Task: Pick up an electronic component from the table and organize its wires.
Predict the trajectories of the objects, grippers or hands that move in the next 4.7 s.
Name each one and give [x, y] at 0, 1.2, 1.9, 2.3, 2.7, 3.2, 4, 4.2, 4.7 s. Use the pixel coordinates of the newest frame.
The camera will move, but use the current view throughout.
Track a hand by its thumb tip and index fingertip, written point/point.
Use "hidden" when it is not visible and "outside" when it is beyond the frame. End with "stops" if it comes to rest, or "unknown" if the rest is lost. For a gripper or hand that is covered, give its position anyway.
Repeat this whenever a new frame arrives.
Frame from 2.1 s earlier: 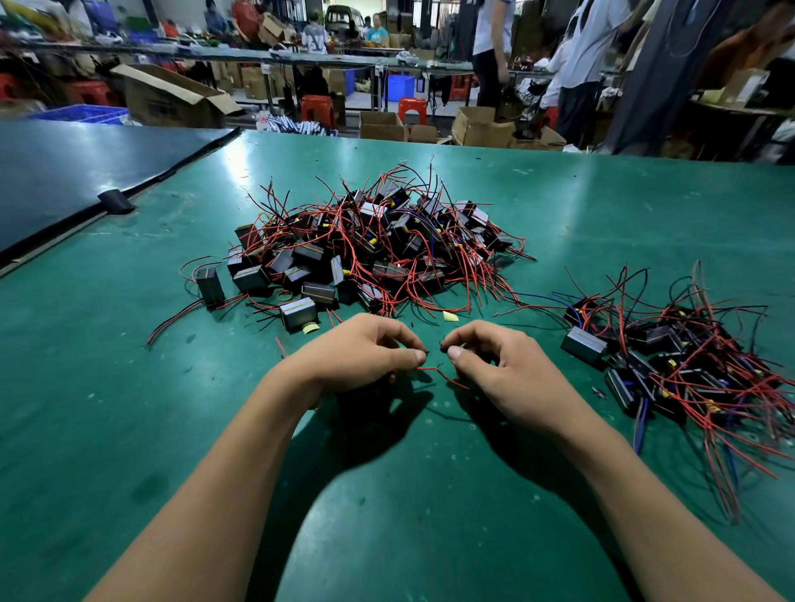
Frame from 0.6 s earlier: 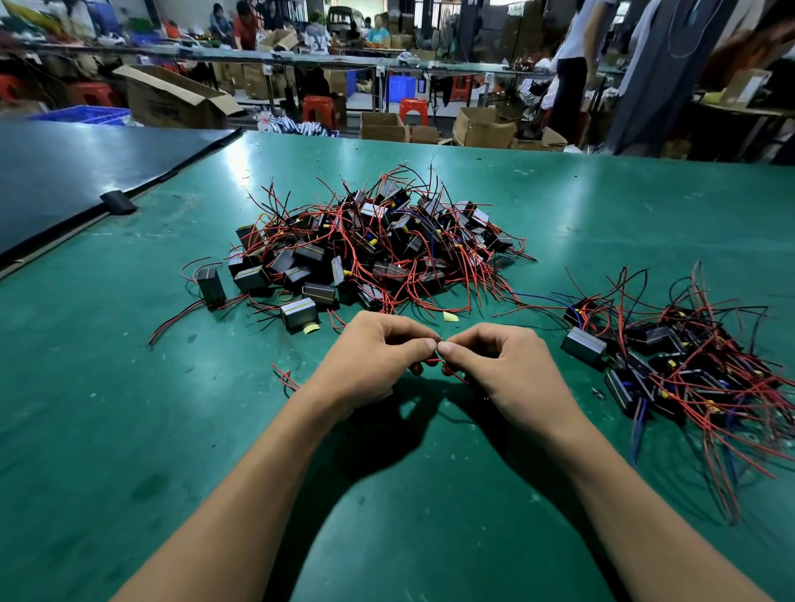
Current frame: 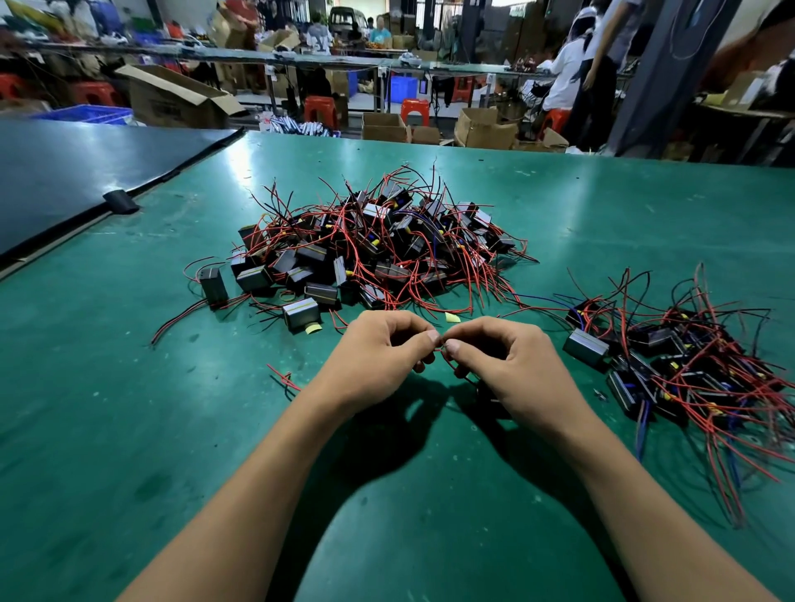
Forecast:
left hand: [434, 333]/[439, 347] [434, 333]/[435, 339] [435, 329]/[436, 337] [433, 344]/[441, 338] [430, 339]/[438, 341] [429, 340]/[435, 340] [434, 341]/[437, 334] [438, 346]/[439, 338] [446, 345]/[444, 342]
right hand: [448, 346]/[443, 343] [445, 346]/[446, 344] [446, 346]/[449, 346] [449, 343]/[451, 344] [450, 343]/[447, 330] [448, 347]/[451, 329] [449, 341]/[459, 326] [449, 342]/[459, 328] [448, 341]/[449, 327]

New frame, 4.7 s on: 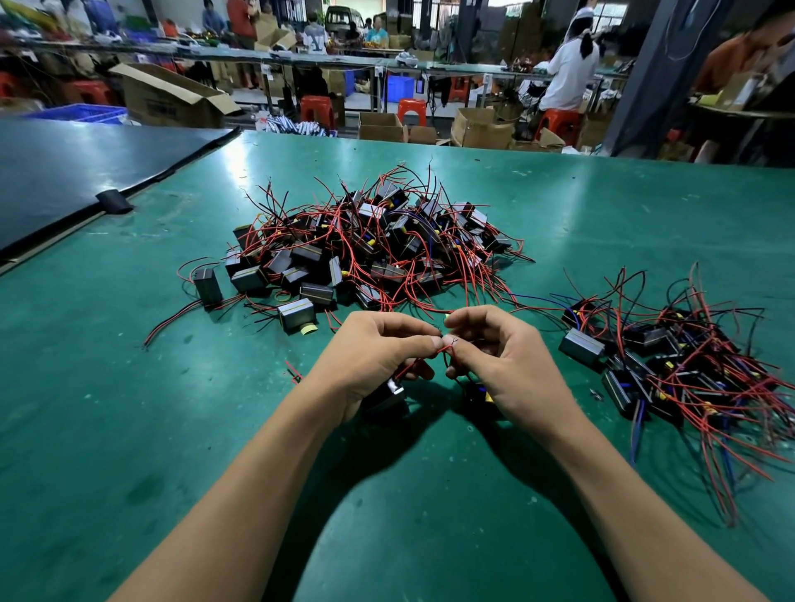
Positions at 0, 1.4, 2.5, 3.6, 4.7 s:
black box component with yellow part and wires: [481, 398] [485, 404] [487, 410] [495, 410] [485, 404]
right hand: [444, 341]/[445, 327] [447, 335]/[450, 348] [448, 338]/[452, 351] [445, 340]/[456, 352] [445, 345]/[443, 345]

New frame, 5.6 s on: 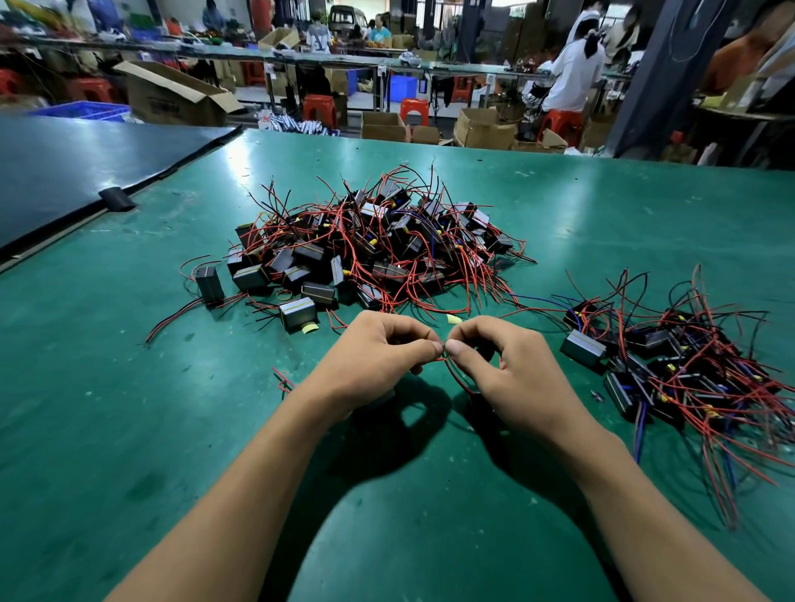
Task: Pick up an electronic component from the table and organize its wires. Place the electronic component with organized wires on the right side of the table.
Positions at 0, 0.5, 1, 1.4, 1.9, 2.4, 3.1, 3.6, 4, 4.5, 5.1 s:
black box component with red wires: [376, 400] [444, 362] [456, 365] [485, 361] [520, 355] [550, 350] [550, 350] [550, 350] hidden hidden hidden
black box component with yellow part and wires: [482, 407] [512, 401] hidden hidden hidden [586, 369] stops
black box component with red wires: [298, 314] [298, 314] [298, 314] [298, 314] [298, 314] [288, 307] [386, 346] [458, 374] [485, 375] [489, 360] [468, 368]
black box component with red wires: [318, 294] [318, 294] [318, 294] [318, 294] [318, 294] [318, 294] [330, 302] [351, 315] [369, 326] [391, 339] [407, 354]
left hand: [435, 345]/[438, 352] [407, 328]/[414, 325] [400, 341]/[418, 328] [386, 332]/[404, 328] [384, 330]/[396, 331] [342, 310]/[345, 304] [371, 333]/[369, 317] [386, 317]/[387, 306] [369, 318]/[367, 316] [393, 335]/[394, 323] [408, 351]/[412, 338]
right hand: [447, 343]/[449, 351] [525, 313]/[525, 309] [437, 356]/[431, 350] [427, 361]/[424, 347] [535, 327]/[545, 346] [435, 345]/[449, 362] [422, 360]/[433, 365] [418, 359]/[430, 351] [473, 346]/[468, 339] [487, 334]/[479, 332] [464, 356]/[471, 349]

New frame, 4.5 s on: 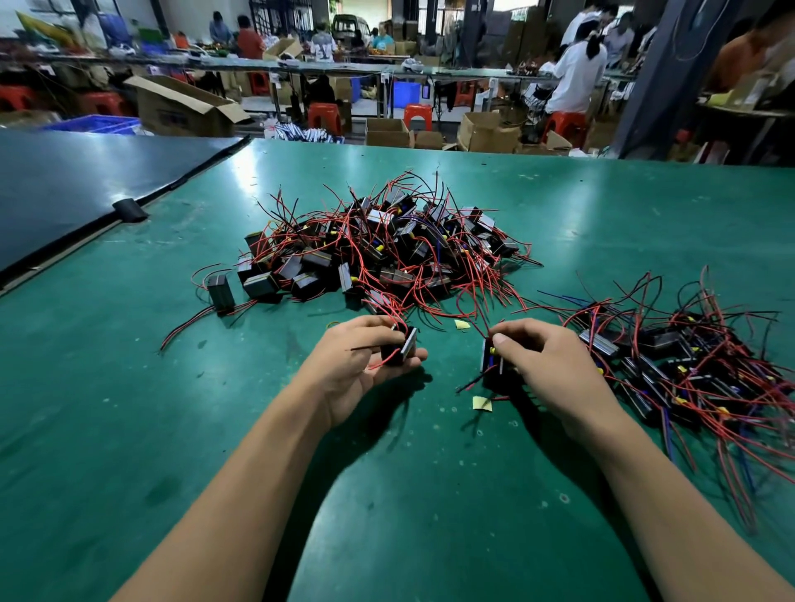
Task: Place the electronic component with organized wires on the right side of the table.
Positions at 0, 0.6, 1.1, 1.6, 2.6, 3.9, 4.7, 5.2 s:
black box component with red wires: [498, 365] [477, 373] [480, 374] [481, 381] [484, 377] hidden [486, 377] [485, 381]
black box component with red wires: [400, 345] [416, 360] [398, 366] [391, 358] hidden hidden hidden hidden
yellow rubber band: hidden [334, 326] hidden hidden [305, 403] [288, 411] stops
left hand: [402, 341]/[403, 329] [417, 357]/[421, 343] [381, 349]/[394, 324] [420, 347]/[418, 343] [429, 361]/[435, 351] [444, 340]/[447, 325] [447, 338]/[448, 340] [454, 343]/[454, 341]
right hand: [495, 339]/[487, 336] [473, 361]/[480, 354] [492, 319]/[515, 366] [463, 354]/[464, 348] [475, 337]/[471, 333] [458, 348]/[457, 353] [460, 332]/[458, 336] [459, 332]/[462, 355]

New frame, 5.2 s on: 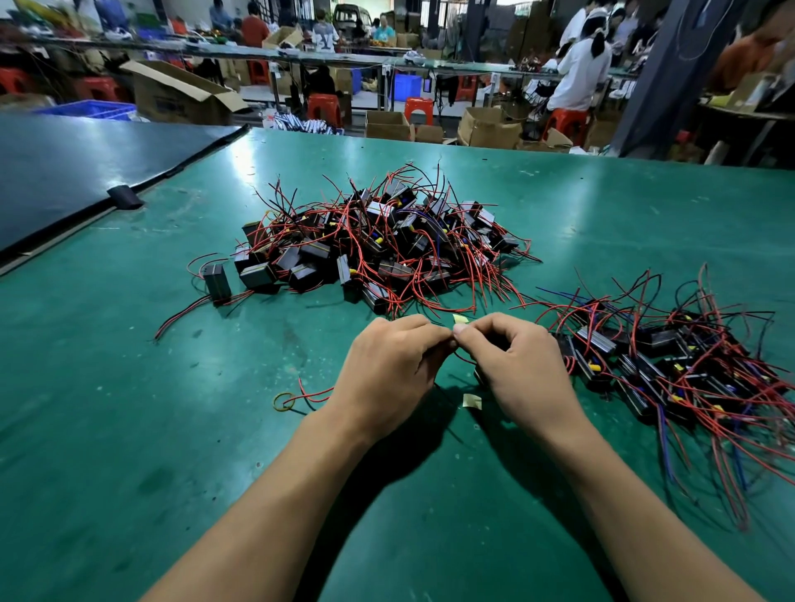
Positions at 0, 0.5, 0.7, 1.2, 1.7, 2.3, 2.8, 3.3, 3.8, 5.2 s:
left hand: [453, 336]/[453, 334] [459, 338]/[456, 345] [451, 341]/[453, 341] [450, 337]/[452, 340] [459, 336]/[454, 350] [452, 338]/[452, 344] [451, 338]/[454, 340] [453, 341]/[453, 345] [413, 344]/[439, 348] [437, 343]/[456, 333]
right hand: [457, 325]/[460, 348] [460, 327]/[472, 365] [465, 338]/[458, 330] [455, 346]/[456, 341] [459, 338]/[460, 361] [458, 341]/[465, 347] [455, 344]/[459, 334] [453, 344]/[460, 356] [475, 328]/[466, 323] [460, 349]/[464, 351]

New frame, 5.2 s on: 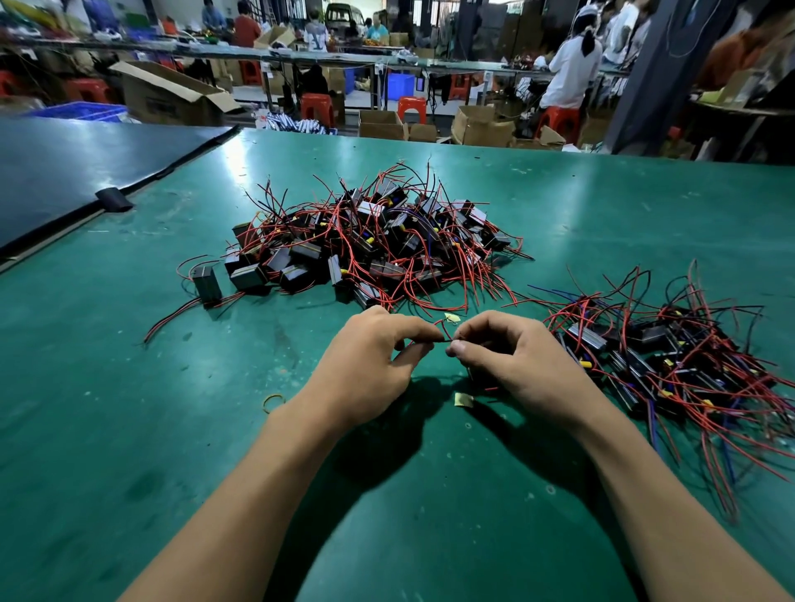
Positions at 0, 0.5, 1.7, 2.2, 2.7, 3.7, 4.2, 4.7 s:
black box component with red wires: [483, 377] [484, 368] [484, 360] hidden hidden [476, 374] stops
left hand: [426, 344]/[444, 334] [432, 352]/[447, 338] [432, 346]/[432, 349] [440, 350]/[449, 331] [439, 342]/[443, 331] [441, 336]/[445, 333] [445, 342]/[445, 344] [444, 344]/[446, 344]
right hand: [448, 350]/[453, 352] [440, 351]/[445, 360] [442, 363]/[447, 363] [449, 354]/[453, 358] [449, 348]/[448, 350] [449, 347]/[448, 340] [450, 335]/[456, 347] [449, 339]/[452, 333]

